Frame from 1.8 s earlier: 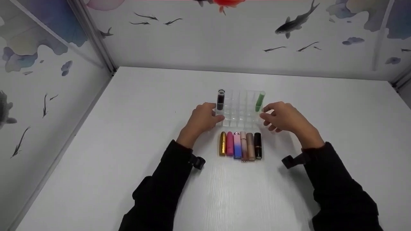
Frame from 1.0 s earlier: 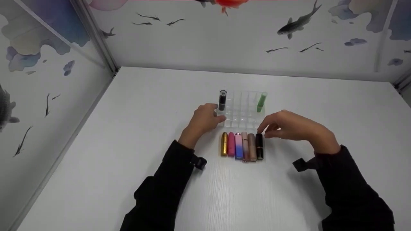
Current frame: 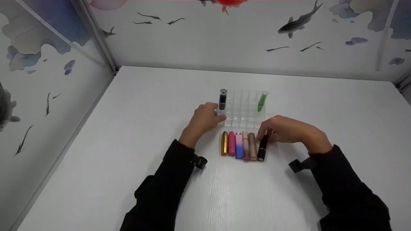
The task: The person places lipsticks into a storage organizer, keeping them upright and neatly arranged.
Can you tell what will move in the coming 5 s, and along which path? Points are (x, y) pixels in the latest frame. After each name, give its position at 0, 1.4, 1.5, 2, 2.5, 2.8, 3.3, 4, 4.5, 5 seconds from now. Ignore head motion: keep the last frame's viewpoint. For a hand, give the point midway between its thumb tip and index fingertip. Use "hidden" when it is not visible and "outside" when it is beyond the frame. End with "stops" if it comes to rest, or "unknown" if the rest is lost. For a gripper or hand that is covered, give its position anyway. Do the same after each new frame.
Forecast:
black lipstick with gold band: (263, 147) (259, 136) (257, 133) (254, 117) (250, 109) stops
left hand: (226, 116) (225, 114) (226, 115) (234, 106) (244, 113) (243, 113) (241, 113) (242, 117) stops
right hand: (266, 143) (268, 135) (267, 132) (264, 120) (262, 114) (260, 115) (259, 111) stops

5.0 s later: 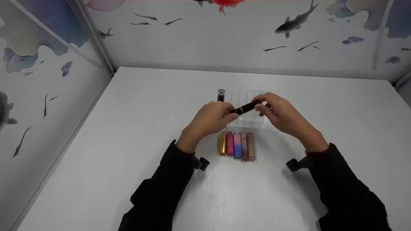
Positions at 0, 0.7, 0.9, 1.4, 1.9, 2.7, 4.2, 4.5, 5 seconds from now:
black lipstick with gold band: (246, 108) (246, 110) (246, 110) (248, 115) (247, 118) (247, 119) (257, 100) (258, 94) (257, 95)
left hand: (240, 117) (243, 122) (243, 122) (246, 131) (246, 136) (246, 136) (221, 110) stops
right hand: (257, 107) (256, 104) (256, 105) (254, 107) (250, 110) (248, 110) (264, 93) stops

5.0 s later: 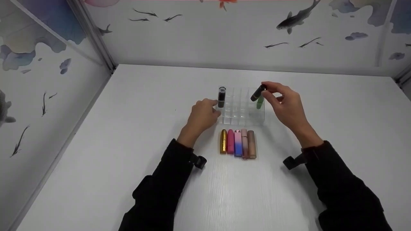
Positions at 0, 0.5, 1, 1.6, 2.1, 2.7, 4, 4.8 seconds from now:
right hand: (265, 90) (263, 93) (262, 94) (262, 94) (267, 91) (271, 97) (265, 120) (265, 122)

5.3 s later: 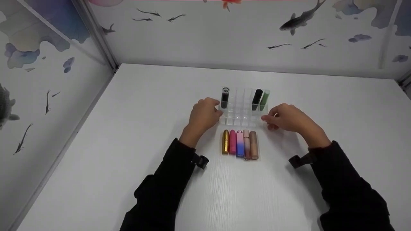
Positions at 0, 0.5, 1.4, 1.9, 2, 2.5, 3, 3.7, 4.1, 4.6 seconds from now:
gold lipstick: (225, 142) (225, 142) (225, 142) (225, 143) (225, 143) (223, 146) (222, 147) (227, 133) (226, 125) (229, 123)
left hand: (224, 109) (228, 116) (231, 135) (227, 137) (227, 138) (225, 141) (224, 143) (231, 128) (233, 121) (234, 116)

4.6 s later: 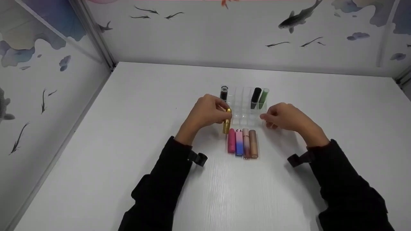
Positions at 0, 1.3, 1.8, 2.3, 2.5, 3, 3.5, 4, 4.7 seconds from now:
gold lipstick: (227, 121) (239, 103) (239, 101) (241, 101) (240, 102) (239, 104) (240, 106) (239, 107) (239, 110)
left hand: (232, 115) (236, 99) (236, 99) (237, 97) (237, 96) (238, 95) (242, 96) (243, 96) (245, 99)
right hand: (266, 123) (265, 108) (251, 110) (250, 114) (250, 114) (247, 119) (244, 122) (243, 124) (243, 128)

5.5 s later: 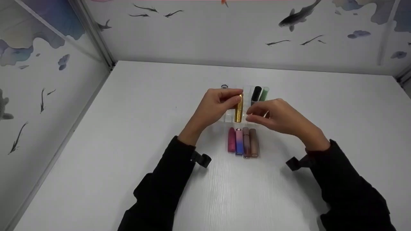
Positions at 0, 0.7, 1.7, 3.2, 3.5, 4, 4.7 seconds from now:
gold lipstick: (239, 108) (238, 108) (234, 96) (233, 93) (233, 93) (231, 94) (231, 97)
left hand: (245, 97) (244, 97) (239, 86) (240, 87) (240, 86) (237, 89) (236, 91)
right hand: (249, 120) (268, 120) stops

